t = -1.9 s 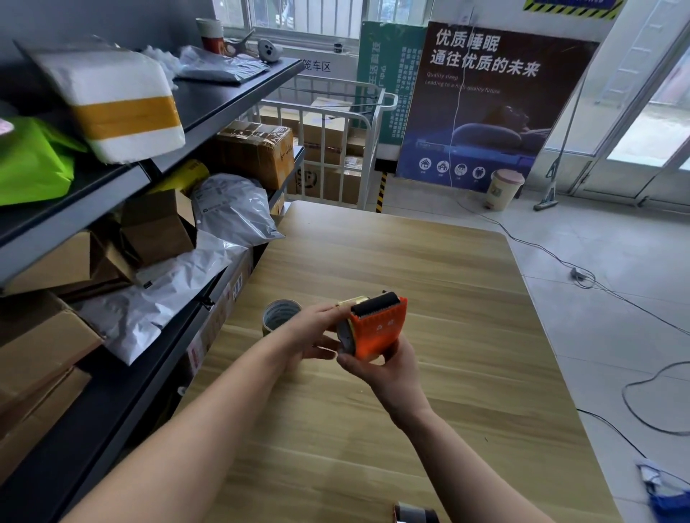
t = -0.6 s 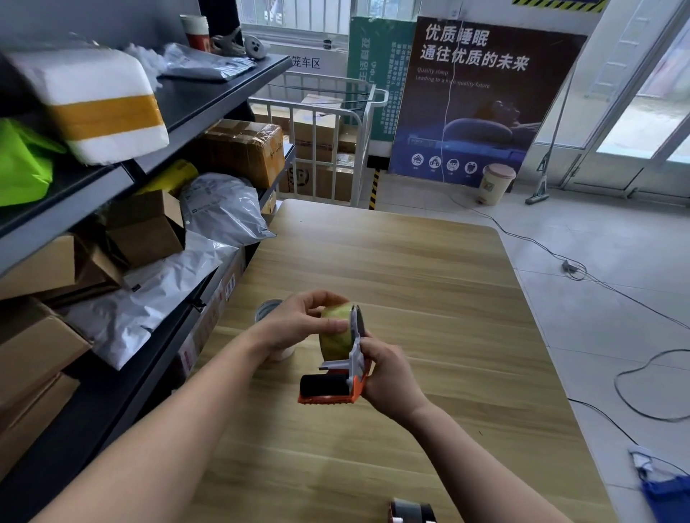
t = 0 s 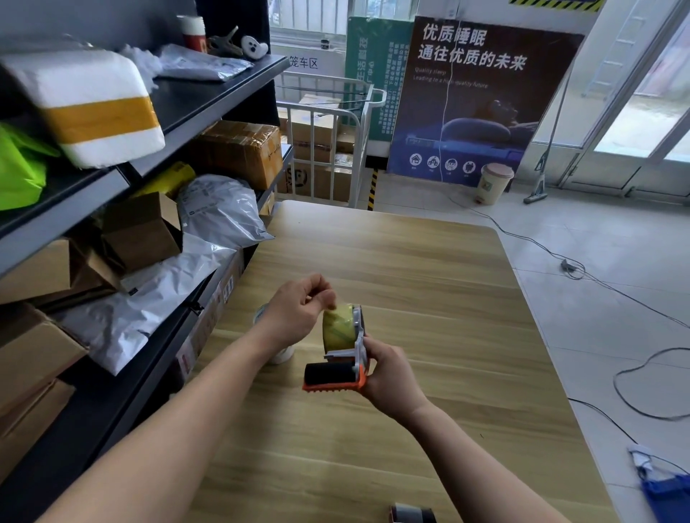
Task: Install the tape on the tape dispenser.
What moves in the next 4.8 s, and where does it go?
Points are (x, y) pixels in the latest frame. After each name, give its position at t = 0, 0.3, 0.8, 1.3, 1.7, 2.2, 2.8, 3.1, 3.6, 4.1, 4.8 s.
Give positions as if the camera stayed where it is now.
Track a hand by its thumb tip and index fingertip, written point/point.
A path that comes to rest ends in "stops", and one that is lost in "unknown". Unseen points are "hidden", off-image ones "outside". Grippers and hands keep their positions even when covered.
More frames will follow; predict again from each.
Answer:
orange tape dispenser with yellow-green tape roll: (340, 352) (344, 339) (345, 331) (333, 334) (330, 334) (338, 355) (365, 336) (364, 325) (369, 320) (379, 317) (367, 331)
left hand: (332, 294)/(333, 303) (328, 297)/(331, 305) (319, 302)/(321, 308) (320, 296)/(322, 301) (304, 232)/(308, 240) (281, 183)/(284, 191) (344, 283)/(342, 287) (367, 342)/(364, 346) (352, 365)/(362, 366) (365, 369)/(359, 372) (366, 369)/(353, 363)
right hand: (334, 373)/(338, 356) (334, 373)/(338, 340) (332, 363)/(341, 336) (324, 363)/(335, 346) (322, 363)/(340, 359) (331, 378)/(341, 377) (361, 347)/(360, 345) (359, 339)/(352, 337) (364, 340)/(354, 333) (372, 337)/(369, 333) (372, 354)/(377, 343)

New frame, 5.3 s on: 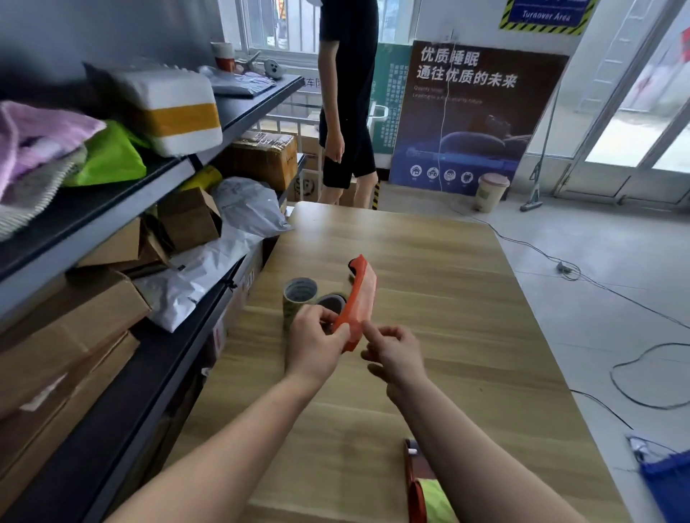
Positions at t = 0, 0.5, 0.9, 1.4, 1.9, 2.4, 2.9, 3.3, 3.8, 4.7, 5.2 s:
orange tape dispenser with yellow-green tape roll: (353, 303) (326, 326) (344, 348) (350, 372) (351, 409) (349, 464) (351, 487) stops
left hand: (348, 324)/(339, 322) (329, 354)/(321, 354) (341, 399)/(343, 390) (319, 363)/(336, 368) (330, 417)/(335, 421) (324, 476)/(323, 490) (330, 498)/(322, 511) (349, 472)/(334, 471) (351, 512)/(343, 470) (345, 507)/(341, 479) (350, 502)/(354, 474)
right hand: (360, 321)/(372, 332) (330, 341)/(326, 365) (346, 378)/(344, 387) (368, 389)/(362, 406) (362, 422)/(353, 417) (358, 482)/(355, 492) (355, 504)/(358, 508) (355, 514)/(370, 518) (360, 521)/outside outside/(354, 466) (351, 519)/(355, 465)

